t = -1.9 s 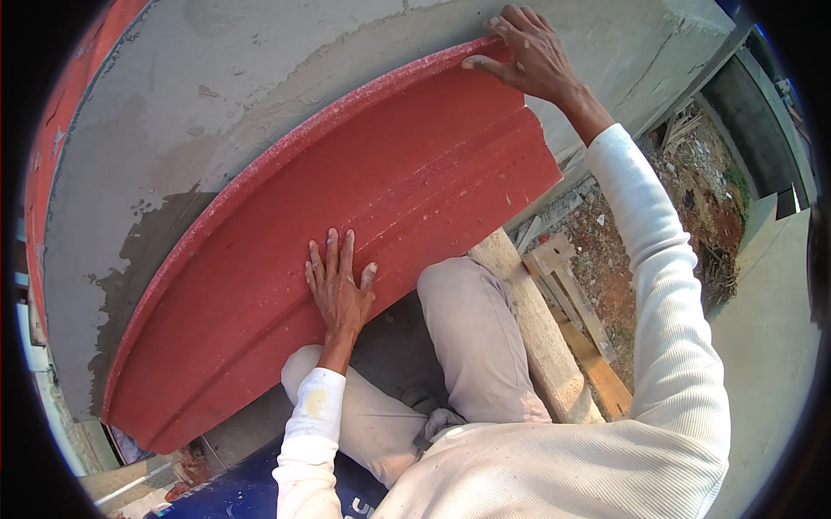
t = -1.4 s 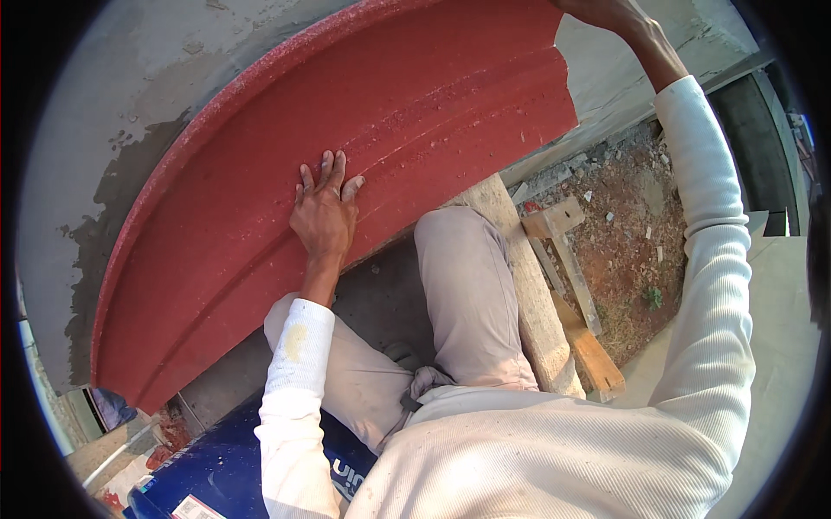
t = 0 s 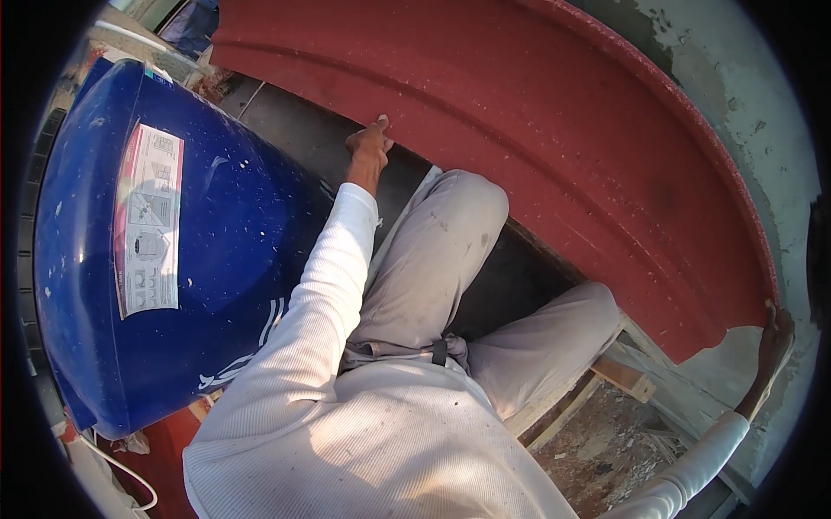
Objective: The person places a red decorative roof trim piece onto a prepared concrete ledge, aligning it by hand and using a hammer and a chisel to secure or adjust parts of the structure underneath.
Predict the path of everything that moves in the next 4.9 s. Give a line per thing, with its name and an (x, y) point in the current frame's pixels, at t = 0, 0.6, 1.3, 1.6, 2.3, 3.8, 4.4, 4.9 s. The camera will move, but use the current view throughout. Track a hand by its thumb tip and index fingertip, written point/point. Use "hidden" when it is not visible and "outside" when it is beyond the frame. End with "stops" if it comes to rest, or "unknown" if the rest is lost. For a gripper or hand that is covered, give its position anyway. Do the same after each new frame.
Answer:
long red roof trim piece: (545, 130) (478, 92) (496, 89) (486, 97) (505, 114) (516, 109) (532, 141) (608, 187)
left hand: (382, 112)/(378, 120) (386, 115)/(380, 127) outside/(326, 5) outside outside (376, 60)/(340, 82) (460, 72)/(413, 47) (503, 93)/(484, 46)
right hand: (770, 301)/(775, 310) (760, 304)/(764, 318) (759, 332)/(764, 329) (747, 337)/(753, 352) (734, 338)/(740, 339) (758, 306)/(765, 310) (758, 309)/(766, 315) (752, 296)/(760, 301)

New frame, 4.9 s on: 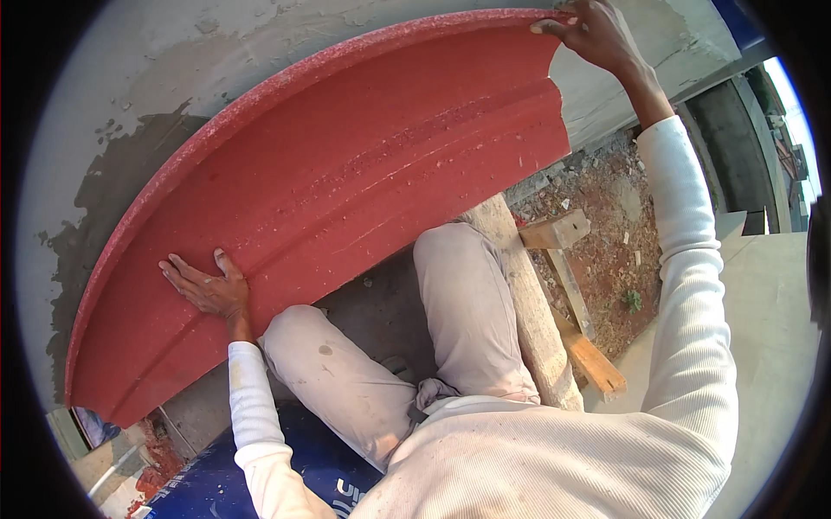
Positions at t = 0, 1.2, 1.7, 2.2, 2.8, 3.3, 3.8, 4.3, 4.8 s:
long red roof trim piece: (318, 195) (231, 226) (240, 218) (244, 219) (225, 243) (226, 252) (306, 184) (324, 183) (356, 145)
left hand: (215, 246)/(168, 251) (227, 242)/(178, 242) (227, 241)/(177, 242) (224, 245)/(175, 246) (224, 250)/(175, 246) (222, 252)/(173, 250) (277, 215)/(252, 196) (333, 195)/(309, 188) (322, 199)/(307, 199)
right hand: (536, 23)/(548, 13) (527, 80)/(545, 94) (554, 89)/(567, 104) (561, 90)/(571, 103) (398, 124)/(388, 110) (232, 89)/(198, 40) (213, 111)/(190, 72) (267, 110)/(245, 65) outside

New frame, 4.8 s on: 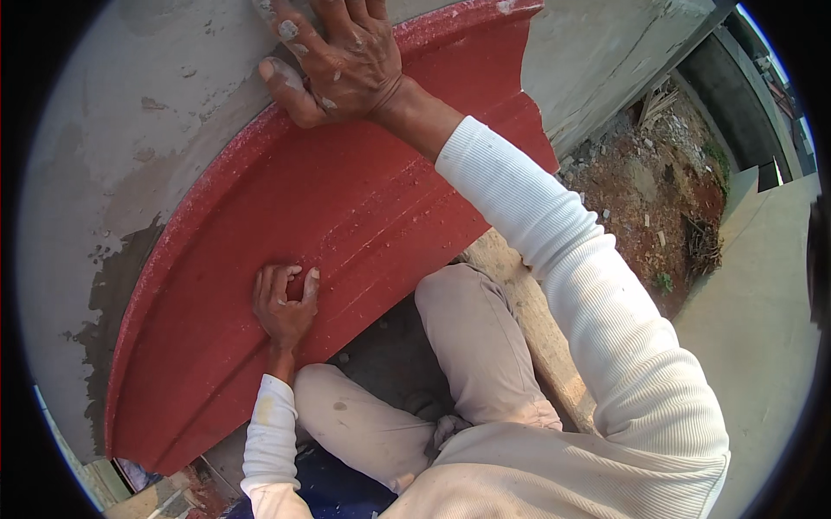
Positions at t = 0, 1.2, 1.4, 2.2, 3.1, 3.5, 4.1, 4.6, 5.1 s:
long red roof trim piece: (318, 227) (301, 255) (299, 256) (285, 269) (241, 305) (231, 296) (219, 313) (222, 320) (228, 321)
left hand: (311, 268)/(297, 271) (215, 196)/(227, 213) (220, 200)/(224, 211) (226, 184)/(234, 207) (188, 371)/(192, 402) (190, 355)/(199, 396) stops
right hand: (276, 53)/outside (294, 259)/(308, 252) (297, 256)/(305, 246) (330, 253)/(345, 224) (330, 254)/(336, 223) (334, 249)/(338, 220) (296, 116)/(281, 85) (285, 117)/(300, 73) (269, 132)/(290, 84)

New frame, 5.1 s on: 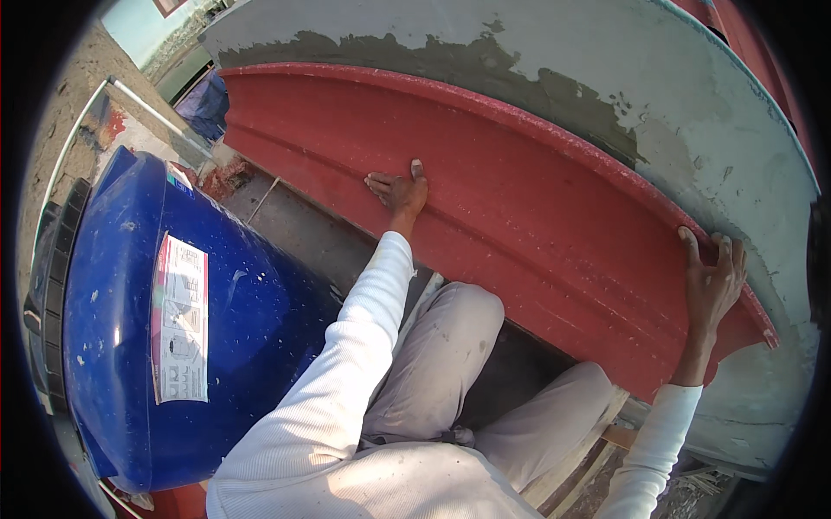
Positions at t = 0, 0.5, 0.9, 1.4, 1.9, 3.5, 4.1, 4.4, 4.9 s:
long red roof trim piece: (487, 201) (525, 227) (528, 224) (506, 210) stops
wooden-handled hatchet hammer: hidden hidden hidden hidden hidden hidden (371, 464) (436, 411) (448, 347)
right hand: (689, 228)/(715, 233) (681, 223)/(694, 253) (674, 224)/(690, 240) (662, 264)/(662, 278) (590, 328)/(589, 329) (586, 326)/(586, 321) (591, 322)/(589, 317) (570, 336)/(564, 328) (465, 375)/(478, 349)

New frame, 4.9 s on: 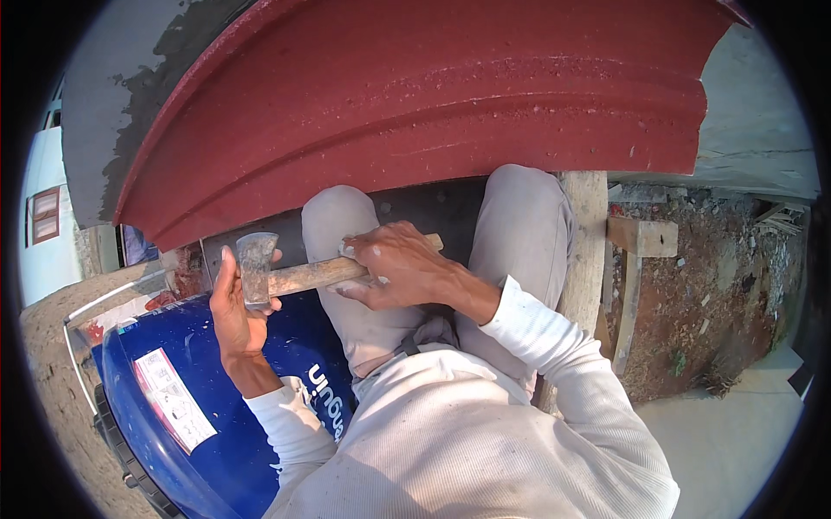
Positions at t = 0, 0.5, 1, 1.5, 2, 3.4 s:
wooden-handled hatchet hammer: (309, 275) (334, 232) (381, 200) (402, 146) (404, 146) (407, 194)
white plastic pipe: hidden hidden (286, 237) (286, 237) (298, 254) (281, 223)
left hand: (234, 248)/(258, 244) (288, 230)/(298, 221) (330, 303)/(326, 287) (355, 360)/(352, 354) (298, 206)/(304, 209) (324, 192)/(340, 219)
right hand: (348, 287)/(357, 250) (365, 253)/(380, 214) (379, 230)/(391, 216) (394, 185)/(416, 199) (400, 180)/(425, 193) (407, 215)/(413, 201)

